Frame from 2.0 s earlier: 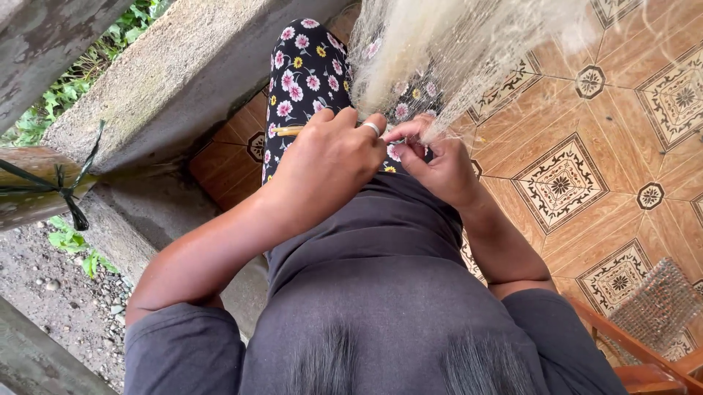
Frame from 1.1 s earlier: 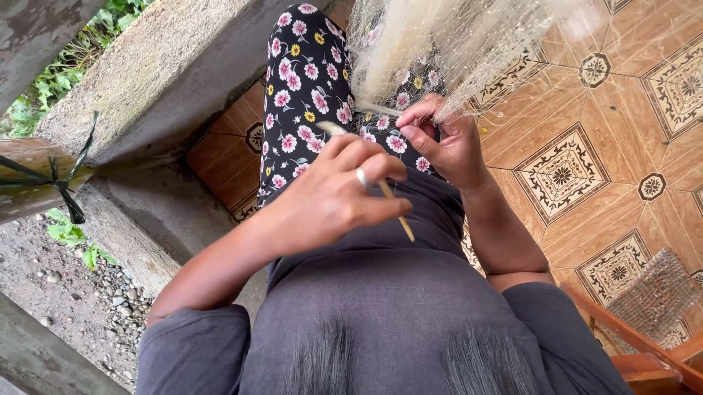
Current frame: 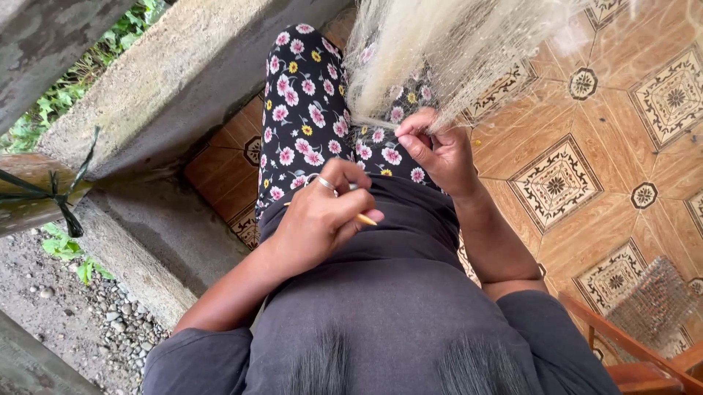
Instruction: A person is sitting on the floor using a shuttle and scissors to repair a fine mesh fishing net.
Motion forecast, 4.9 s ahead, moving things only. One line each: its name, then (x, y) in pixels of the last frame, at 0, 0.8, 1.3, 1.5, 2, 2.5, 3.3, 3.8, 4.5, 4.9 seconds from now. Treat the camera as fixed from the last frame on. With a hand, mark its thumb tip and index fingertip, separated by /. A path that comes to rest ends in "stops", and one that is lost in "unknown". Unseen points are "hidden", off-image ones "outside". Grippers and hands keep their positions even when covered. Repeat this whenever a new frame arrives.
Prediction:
wooden netting shuttle: (332, 211) (340, 225) (326, 213) (324, 200) (330, 190) (335, 186) (331, 186) stops
fine white mesh fishing net: (439, 55) (437, 59) (437, 59) (439, 61) (447, 58) (456, 43) outside outside (444, 33) (446, 35)
left hand: (381, 214)/(366, 212) (387, 223)/(396, 218) (362, 199)/(380, 188) (355, 179)/(370, 162) (363, 173)/(371, 168) (372, 176)/(372, 178) (371, 180)/(365, 186) stops
right hand: (402, 136)/(399, 138) (395, 145)/(393, 142) (391, 151)/(390, 149) (388, 154)/(387, 152) (379, 165)/(378, 162) (376, 169)/(374, 170) (374, 171)/(379, 159) (387, 163)/(385, 162) (389, 161)/(381, 159) (384, 164)/(382, 159)

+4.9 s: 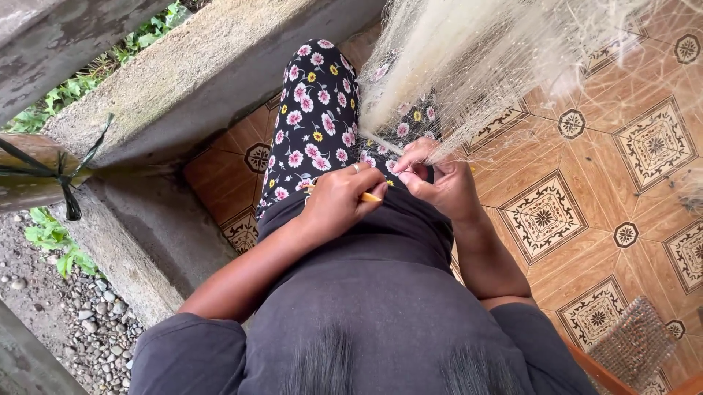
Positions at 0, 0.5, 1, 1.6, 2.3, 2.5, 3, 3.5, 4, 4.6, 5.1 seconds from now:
wooden netting shuttle: (343, 192) (346, 194) (344, 195) (347, 189) (339, 191) (322, 183) (347, 106) (339, 123) (334, 122) (325, 172) (344, 155)
silver scissors: (333, 187) (333, 187) (333, 187) (333, 187) (333, 187) (333, 187) (333, 187) (333, 187) (333, 187) (333, 187) (356, 193)
fine white mesh fishing net: (467, 66) (463, 66) (464, 67) (456, 69) (445, 83) (441, 87) (439, 89) (440, 90) (446, 92) (446, 95) (452, 82)
left hand: (382, 187)/(374, 193) (387, 188)/(376, 195) (385, 188)/(369, 199) (375, 174)/(372, 182) (365, 174)/(389, 161) (340, 165)/(364, 157) (359, 178)/(370, 157) (358, 162)/(367, 141) (338, 132)/(349, 121) (312, 181)/(315, 172) (328, 187)/(332, 193)
right hand: (396, 178)/(396, 173) (394, 179)/(396, 175) (399, 167)/(398, 168) (421, 156)/(436, 134) (405, 168)/(402, 168) (411, 169)/(408, 171) (398, 165)/(399, 166) (415, 168)/(412, 168) (418, 181)/(422, 180) (412, 173)/(410, 173) (412, 172)/(411, 169)

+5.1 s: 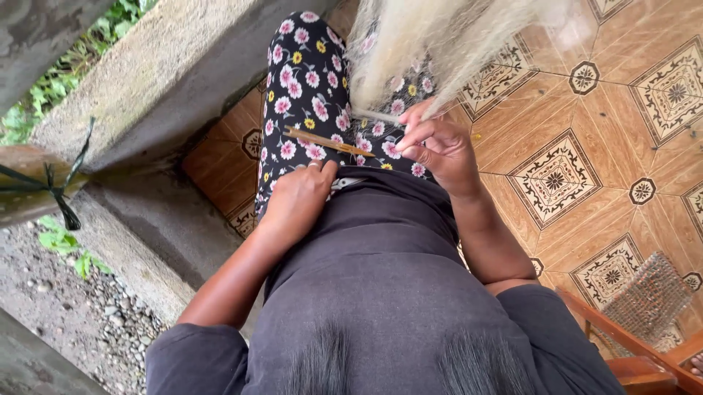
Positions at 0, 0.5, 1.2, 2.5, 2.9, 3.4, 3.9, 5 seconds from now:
silver scissors: (336, 184) (350, 198) (383, 177) (390, 173) (390, 175) (390, 176) (389, 176) (336, 186)
fine white mesh fishing net: (434, 49) (445, 44) (443, 48) (454, 52) (455, 52) (458, 51) (457, 51) (436, 41)
left hand: (317, 175)/(321, 180) (331, 218)/(342, 190) (370, 196)/(373, 170) (375, 192)/(379, 173) (376, 194)/(376, 178) (376, 194)/(374, 181) (370, 193)/(374, 181) (327, 147)/(324, 144)
right hand: (400, 152)/(398, 149) (434, 153)/(426, 161) (436, 158)/(432, 163) (434, 161)/(428, 167) (434, 161)/(427, 168) (436, 163)/(428, 170) (434, 164)/(429, 171) (449, 128)/(439, 134)

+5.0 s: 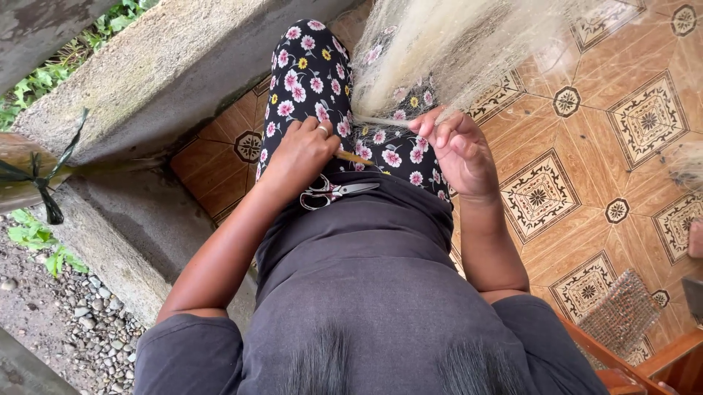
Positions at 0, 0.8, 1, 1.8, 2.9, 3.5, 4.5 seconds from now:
wooden netting shuttle: (332, 151) (374, 106) (331, 78) (291, 81) (292, 77) (283, 73) (309, 90)
fine white mesh fishing net: (448, 55) (469, 47) (455, 49) (444, 54) (431, 54) (431, 48) (432, 59)
left hand: (330, 150)/(327, 147) (404, 126)/(399, 115) (371, 94)/(367, 92) (321, 86)/(319, 88) (321, 87)/(320, 86) (312, 84)/(313, 86) (340, 107)/(346, 96)
right hand: (455, 140)/(444, 145) (444, 145)/(440, 149) (438, 135)/(447, 120) (437, 118)/(436, 107) (415, 124)/(415, 109) (411, 109)/(411, 104) (407, 110)/(399, 103)

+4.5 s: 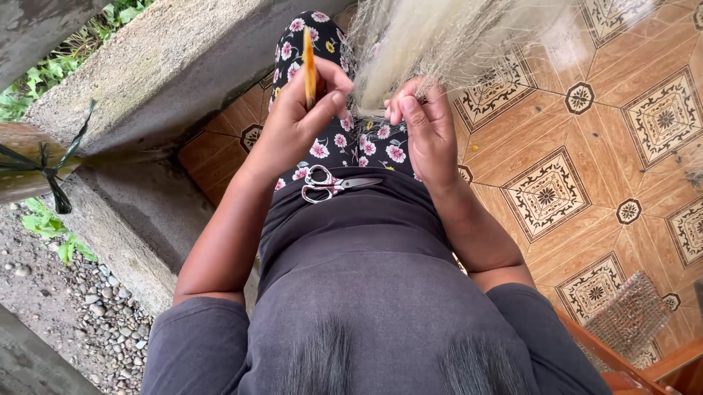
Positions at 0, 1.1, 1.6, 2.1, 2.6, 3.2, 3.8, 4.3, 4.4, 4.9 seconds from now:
wooden netting shuttle: (310, 79) (323, 85) (321, 75) (315, 78) (309, 75) (325, 89) (334, 95) (236, 92) (236, 97) (345, 138)
fine white mesh fishing net: (434, 48) (438, 56) (434, 53) (434, 55) (431, 53) (437, 52) (443, 50) (450, 57) stops
left hand: (341, 97)/(347, 86) (367, 118)/(371, 116) (358, 93)/(363, 96) (350, 91)/(356, 95) (342, 85)/(349, 89) (366, 116)/(362, 116) (375, 121)/(372, 114) (265, 82)/(274, 55) (266, 88)/(269, 65) (358, 157)/(358, 136)
right hand: (408, 101)/(401, 94) (380, 123)/(383, 120) (394, 120)/(396, 111) (416, 95)/(409, 96) (419, 87)/(411, 83) (406, 95)/(399, 95) (384, 127)/(384, 121) (414, 119)/(414, 119) (417, 120)/(417, 120) (422, 121)/(419, 125)

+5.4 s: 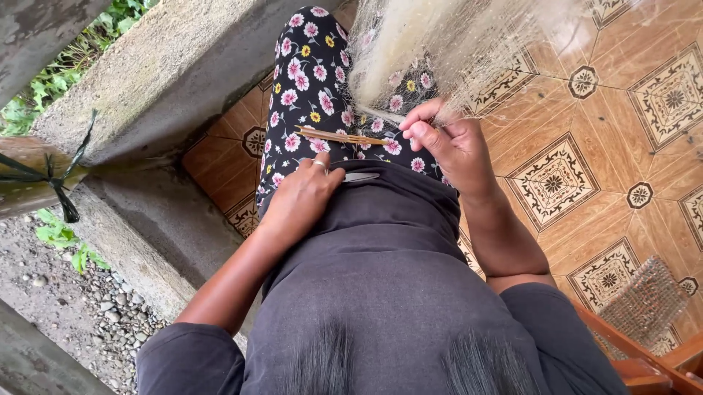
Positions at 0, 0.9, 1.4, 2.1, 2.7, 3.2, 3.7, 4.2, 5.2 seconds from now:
silver scissors: (341, 178) (379, 190) (378, 177) (379, 174) (380, 173) (381, 175) (379, 173) (374, 175) (374, 181)
fine white mesh fishing net: (442, 53) (449, 56) (445, 58) (454, 52) (457, 51) (461, 53) (462, 54) (462, 54) (463, 47)
left hand: (326, 177)/(329, 181) (380, 220)/(384, 190) (385, 204)/(389, 175) (386, 201)/(386, 171) (387, 198)/(384, 172) (385, 200)/(384, 173) (379, 196)/(381, 172) (376, 197)/(380, 172) (373, 201)/(377, 185)
right hand: (412, 123)/(404, 128) (424, 124)/(406, 125) (422, 127)/(404, 117) (430, 131)/(423, 118) (434, 131)/(430, 125) (434, 137)/(436, 135) (432, 140)/(436, 134) (432, 141)/(431, 138) (424, 144)/(420, 142)

